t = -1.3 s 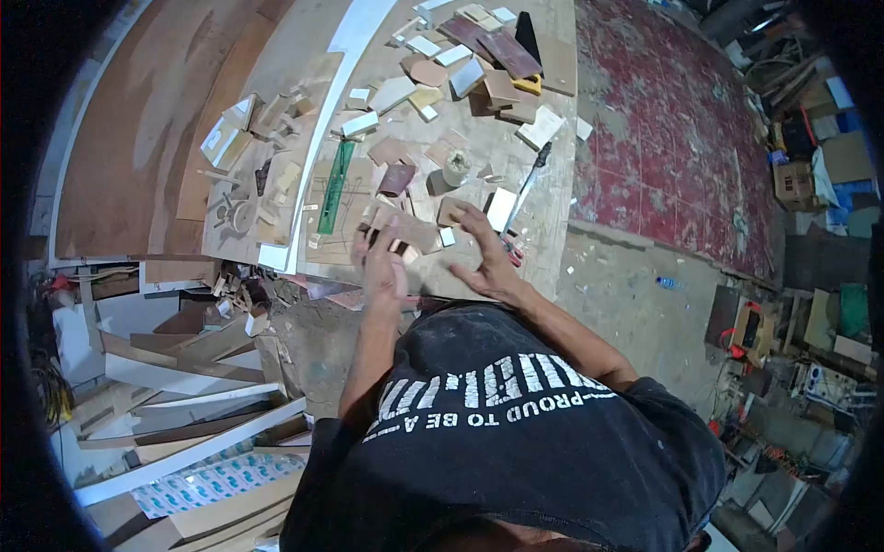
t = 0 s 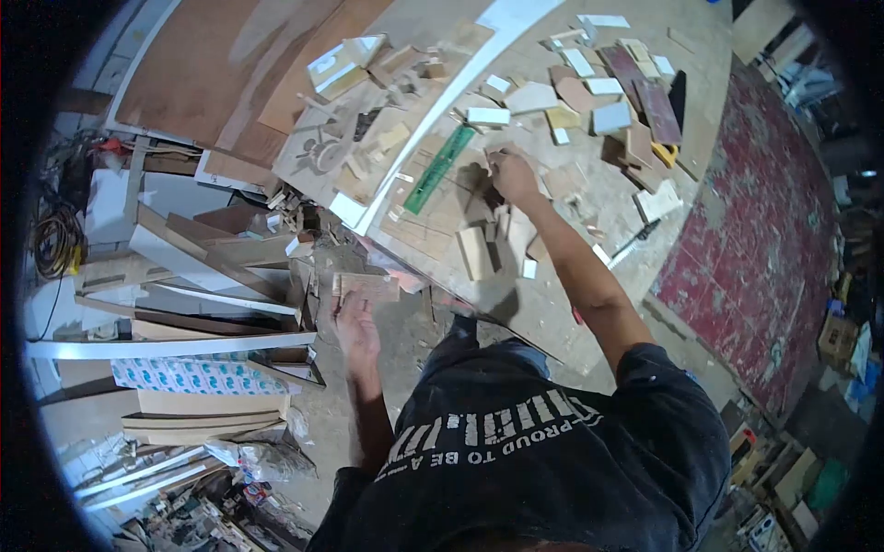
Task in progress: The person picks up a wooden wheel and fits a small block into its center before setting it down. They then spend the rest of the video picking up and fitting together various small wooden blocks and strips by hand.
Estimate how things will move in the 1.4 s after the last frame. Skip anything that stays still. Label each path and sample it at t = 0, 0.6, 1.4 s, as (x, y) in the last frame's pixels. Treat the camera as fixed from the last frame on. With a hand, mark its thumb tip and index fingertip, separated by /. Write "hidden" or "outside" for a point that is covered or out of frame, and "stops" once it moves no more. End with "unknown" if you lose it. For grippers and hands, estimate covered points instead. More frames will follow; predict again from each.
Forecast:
wooden block assembly: (366, 287) (308, 236) (534, 207)
dark green pencil: (489, 163) (468, 145) (587, 172)
left hand: (353, 293)/(339, 280) (315, 249)/(291, 226) (563, 225)/(537, 193)
right hand: (495, 168)/(492, 163) (466, 154)/(470, 160) (543, 240)/(572, 209)

